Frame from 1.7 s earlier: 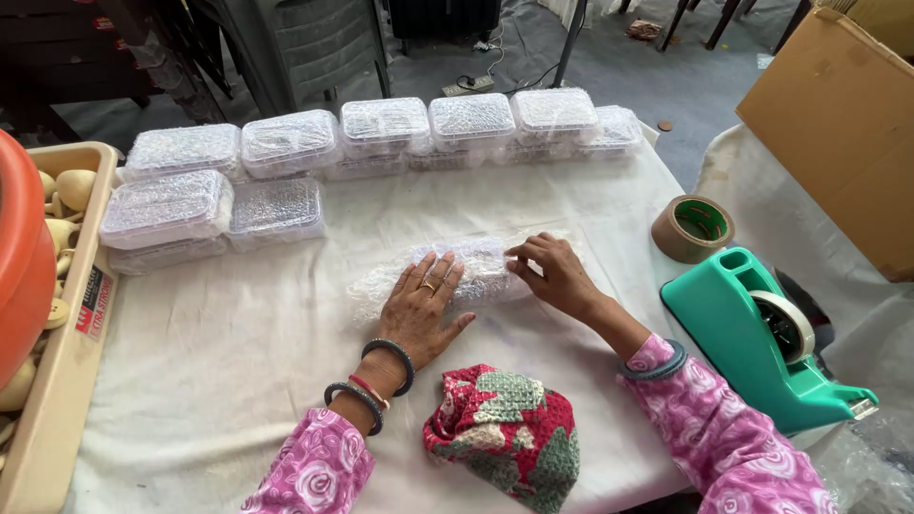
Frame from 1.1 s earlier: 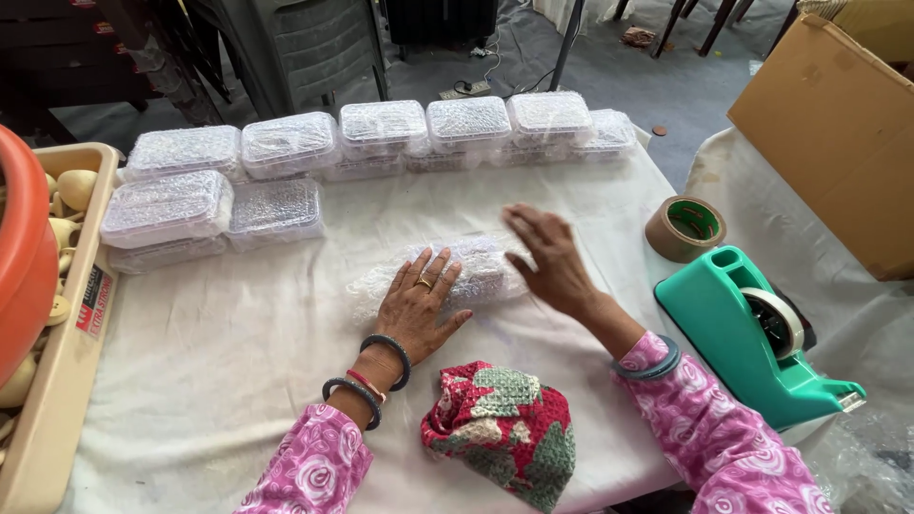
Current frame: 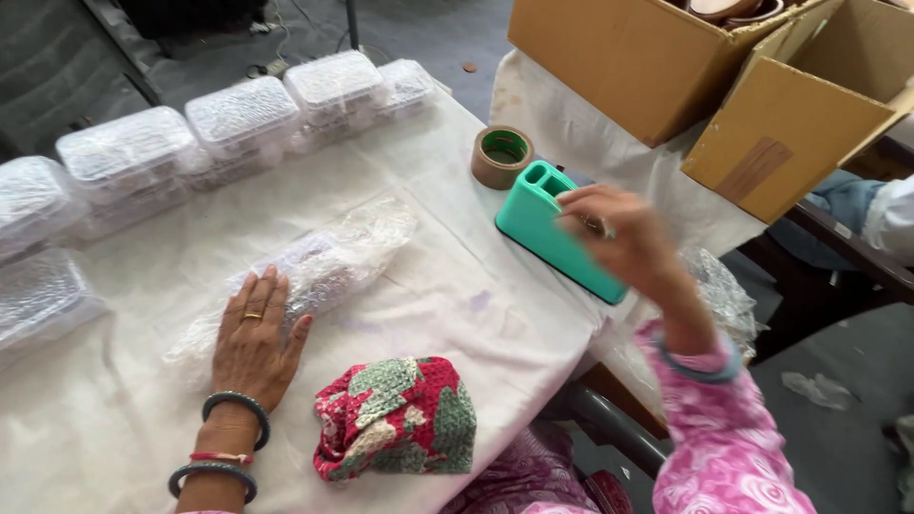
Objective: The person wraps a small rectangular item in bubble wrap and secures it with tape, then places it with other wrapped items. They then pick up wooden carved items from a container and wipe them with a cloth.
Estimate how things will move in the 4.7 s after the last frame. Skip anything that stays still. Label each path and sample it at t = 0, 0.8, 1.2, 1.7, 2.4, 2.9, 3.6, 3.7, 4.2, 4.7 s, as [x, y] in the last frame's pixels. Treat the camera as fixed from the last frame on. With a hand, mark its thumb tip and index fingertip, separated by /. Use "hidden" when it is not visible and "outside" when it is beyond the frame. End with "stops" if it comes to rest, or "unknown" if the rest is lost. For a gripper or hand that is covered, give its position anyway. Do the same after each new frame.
bubble-wrapped clear plastic box: [307, 278] [308, 275] [306, 277] [304, 279] [303, 287] [307, 283] [305, 270] [313, 264] [322, 266] [313, 271]
left hand: [310, 318]/[283, 275] [315, 313]/[284, 272] [316, 314]/[286, 271] [319, 318]/[287, 274] [319, 312]/[285, 271] [319, 312]/[287, 270] [317, 310]/[290, 264] [319, 310]/[299, 266] [349, 251]/[328, 225] [345, 251]/[342, 213]
right hand: [562, 229]/[561, 219] [665, 236]/[661, 233] [697, 268]/[699, 268] [700, 288]/[701, 285] [305, 256]/[312, 255] [309, 269]/[307, 237] [380, 197]/[384, 177] [383, 207]/[380, 177] [391, 224]/[388, 212] [414, 218]/[393, 225]

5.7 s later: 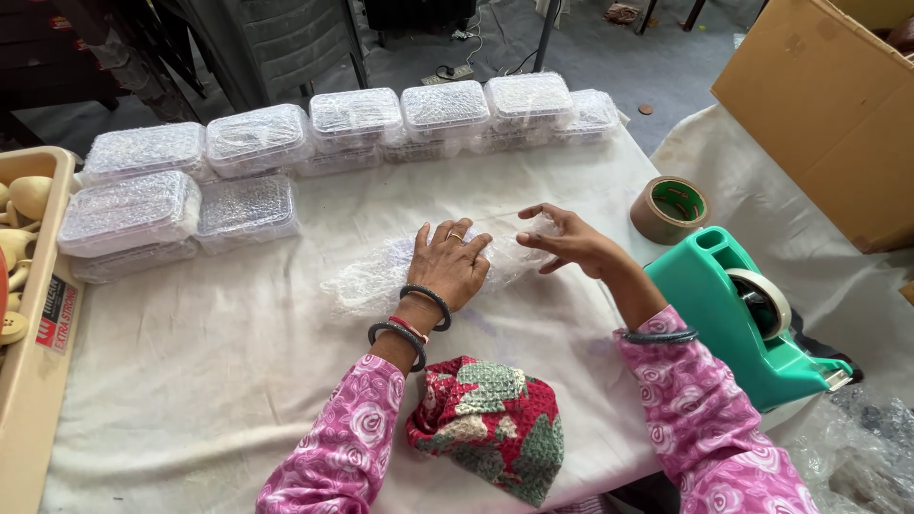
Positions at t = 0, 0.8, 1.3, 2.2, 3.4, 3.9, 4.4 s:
bubble-wrapped clear plastic box: [440, 266] [433, 265] [430, 268] [434, 266] [416, 274] [414, 268] [401, 274]
left hand: [478, 257]/[484, 236] [479, 258]/[479, 221] [482, 263]/[461, 189] [426, 245]/[431, 183] [425, 279]/[422, 273] [423, 278]/[420, 271] [356, 282]/[329, 255]
right hand: [518, 241]/[517, 223] [513, 221]/[522, 209] [472, 223]/[475, 208] [472, 233]/[468, 216] [440, 272]/[423, 248] [422, 251]/[404, 222] [423, 251]/[397, 221]

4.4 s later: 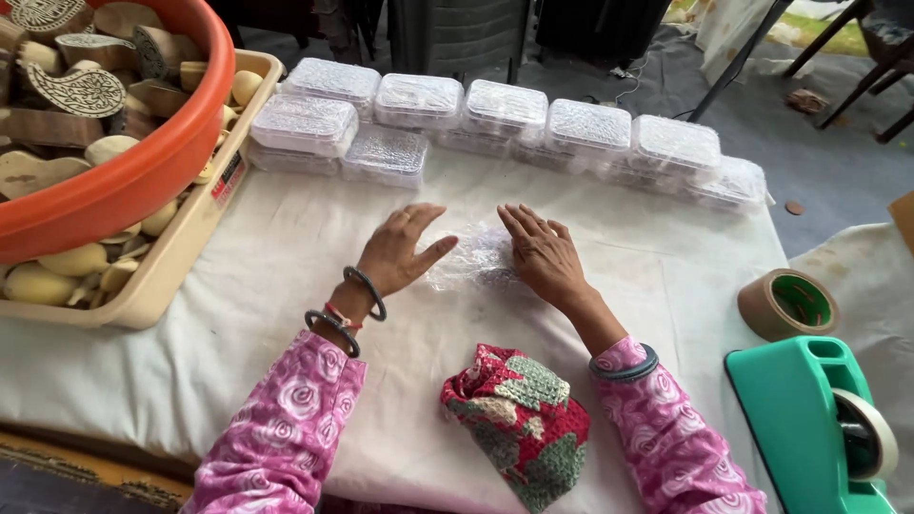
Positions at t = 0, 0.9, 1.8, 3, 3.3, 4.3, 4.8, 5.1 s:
bubble-wrapped clear plastic box: [488, 254] [482, 258] [483, 257] [495, 255] [509, 260] [505, 261] [506, 266] [504, 269]
left hand: [451, 242]/[437, 214] [463, 229]/[450, 216] [458, 246]/[438, 219] [461, 236]/[466, 227] [481, 226]/[480, 223] [455, 220]/[460, 212] [483, 240]/[485, 233] [485, 237]/[481, 239]
right hand: [515, 242]/[504, 207] [523, 251]/[481, 226] [511, 265]/[468, 255] [518, 266]/[472, 251] [524, 258]/[484, 219] [513, 254]/[505, 244] stops

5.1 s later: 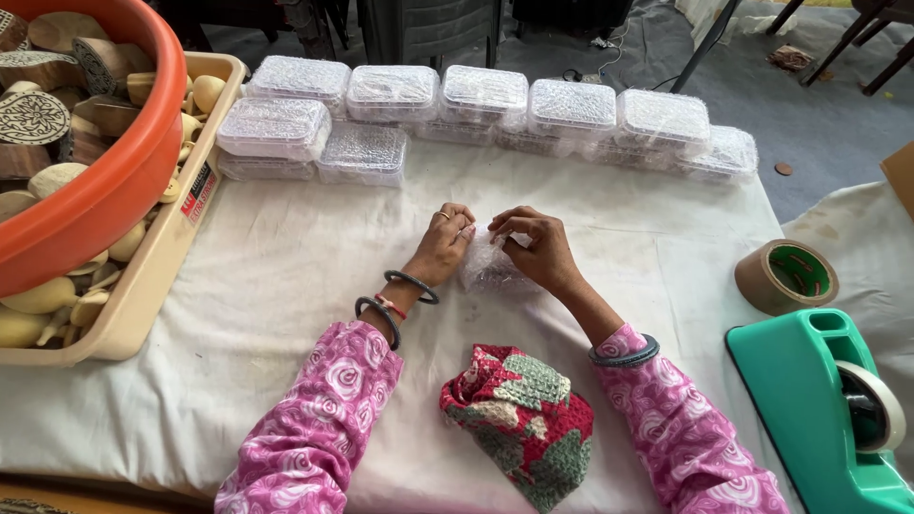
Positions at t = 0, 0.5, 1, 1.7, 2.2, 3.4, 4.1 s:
bubble-wrapped clear plastic box: [497, 261] [512, 255] [505, 253] [503, 256] [505, 252] [509, 248] [517, 247]
left hand: [476, 230]/[472, 232] [498, 246]/[493, 212] [505, 248]/[484, 206] [501, 251]/[497, 231] [514, 260]/[512, 229] [529, 279]/[520, 238] [527, 280]/[519, 238]
right hand: [504, 244]/[494, 237] [527, 224]/[515, 209] [516, 240]/[502, 215] [502, 231]/[510, 228] [516, 222]/[519, 214] [527, 254]/[522, 237] [522, 250]/[521, 231]

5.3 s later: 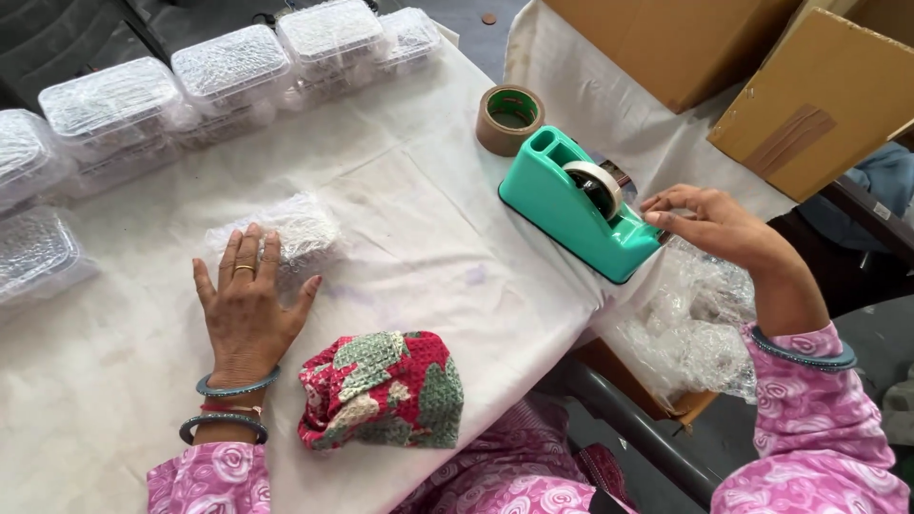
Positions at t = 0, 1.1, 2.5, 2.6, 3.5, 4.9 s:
bubble-wrapped clear plastic box: [278, 240] [278, 239] [301, 249] [297, 246] [293, 235] [290, 238]
left hand: [318, 281]/[276, 237] [314, 287]/[272, 239] [333, 275]/[277, 222] [333, 277]/[277, 224] [318, 273]/[281, 248] [291, 252]/[216, 217]
right hand: [653, 219]/[642, 215] [680, 250]/[671, 253] [281, 224]/[294, 215] [282, 221]/[294, 212] [311, 221]/[317, 165] [327, 246]/[309, 179]

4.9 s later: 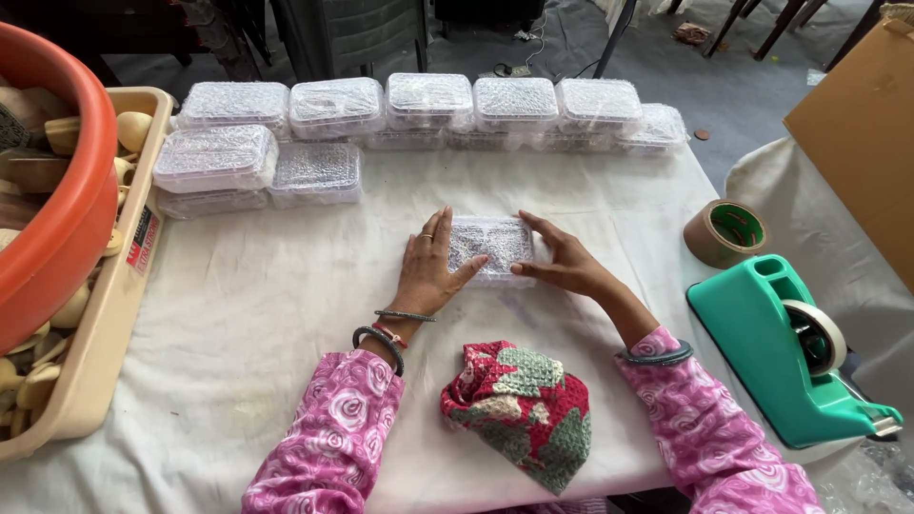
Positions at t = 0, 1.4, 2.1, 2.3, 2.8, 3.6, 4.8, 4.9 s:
bubble-wrapped clear plastic box: [488, 250] [495, 264] [505, 246] [498, 244] [488, 239] [376, 152] [316, 149] [318, 149]
left hand: [485, 261]/[443, 210] [479, 248]/[477, 238] [476, 248]/[472, 234] [476, 249]/[472, 234] [461, 240]/[458, 233] [319, 193]/[355, 192] [344, 211]/[330, 199] [338, 211]/[316, 199]
right hand: [516, 269]/[524, 210] [528, 235]/[518, 250] [546, 223]/[530, 239] [537, 229]/[524, 241] [522, 228]/[533, 228] [400, 202]/[401, 122] [337, 185]/[342, 130] [337, 184]/[344, 124]

